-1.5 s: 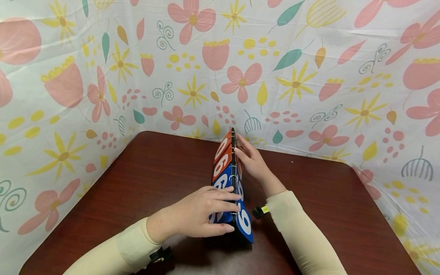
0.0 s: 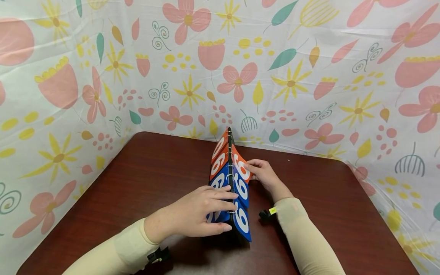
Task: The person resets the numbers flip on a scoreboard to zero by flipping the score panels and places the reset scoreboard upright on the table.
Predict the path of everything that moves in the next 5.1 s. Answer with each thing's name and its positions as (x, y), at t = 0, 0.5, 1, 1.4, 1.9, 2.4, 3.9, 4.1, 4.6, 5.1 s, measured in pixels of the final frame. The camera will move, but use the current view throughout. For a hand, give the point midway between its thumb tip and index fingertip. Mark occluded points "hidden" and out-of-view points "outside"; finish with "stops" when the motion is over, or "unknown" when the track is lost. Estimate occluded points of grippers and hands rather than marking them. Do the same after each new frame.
orange score card 6/5: (241, 166) (241, 166) (241, 166) (241, 167) (244, 165) (252, 156) (245, 136) (238, 132) (220, 135) (209, 142)
right hand: (250, 164) (251, 162) (252, 162) (252, 164) (259, 163) (273, 145) (255, 129) (241, 132) (226, 139) (223, 145)

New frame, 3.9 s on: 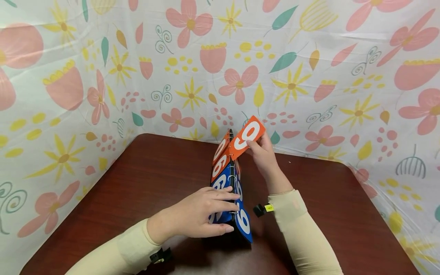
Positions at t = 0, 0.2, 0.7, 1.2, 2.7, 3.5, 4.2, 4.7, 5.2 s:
orange score card 6/5: (246, 137) (240, 133) (221, 136) (210, 143) (211, 162) (220, 168) (222, 165) stops
right hand: (256, 131) (242, 134) (228, 140) (225, 146) (224, 161) (224, 165) (243, 149) (246, 164) (254, 167)

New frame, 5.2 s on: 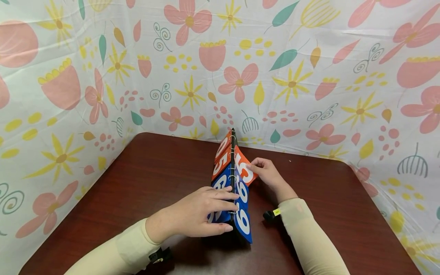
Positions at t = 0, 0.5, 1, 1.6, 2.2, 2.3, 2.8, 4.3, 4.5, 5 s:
orange score card 5/4: (245, 168) (245, 167) (245, 167) (245, 168) (246, 167) (246, 167) (246, 168) (255, 147) (254, 144) (239, 131)
right hand: (254, 166) (256, 163) (257, 163) (256, 163) (258, 160) (258, 160) (256, 164) (272, 144) (264, 145) (243, 138)

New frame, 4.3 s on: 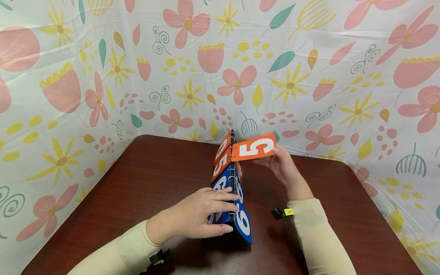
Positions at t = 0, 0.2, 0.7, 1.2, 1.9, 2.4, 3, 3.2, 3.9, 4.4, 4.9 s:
orange score card 5/4: (254, 148) (253, 145) (238, 132) (216, 137) (209, 149) (212, 159) (218, 168) stops
right hand: (271, 145) (263, 146) (242, 140) (226, 145) (223, 154) (224, 160) (226, 167) (224, 167) (242, 151) (244, 158) (250, 166)

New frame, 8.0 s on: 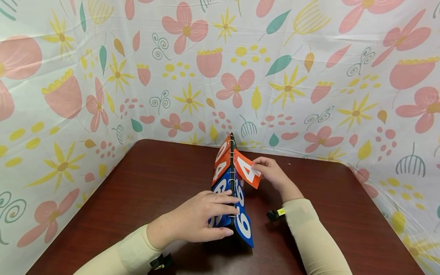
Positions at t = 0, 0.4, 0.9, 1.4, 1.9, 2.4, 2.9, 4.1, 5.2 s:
orange score card 4/3: (247, 170) (252, 165) (254, 156) (254, 150) (252, 148) (245, 140) (230, 133) (207, 154) (214, 168)
right hand: (258, 164) (265, 154) (278, 142) (282, 136) (276, 133) (261, 127) (237, 131) (225, 158) (226, 164)

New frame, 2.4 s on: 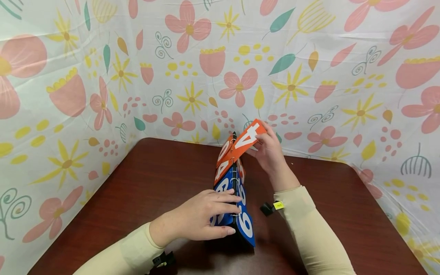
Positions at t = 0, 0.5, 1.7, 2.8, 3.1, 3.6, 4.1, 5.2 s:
orange score card 4/3: (247, 139) (232, 132) (209, 153) (216, 167) (221, 172) stops
orange score card 3: (241, 172) (241, 172) (241, 172) (241, 172) (241, 172) (241, 172) (241, 172) (250, 169)
right hand: (264, 126) (239, 131) (227, 157) (229, 164) (230, 166) (237, 154) (247, 164) (259, 160)

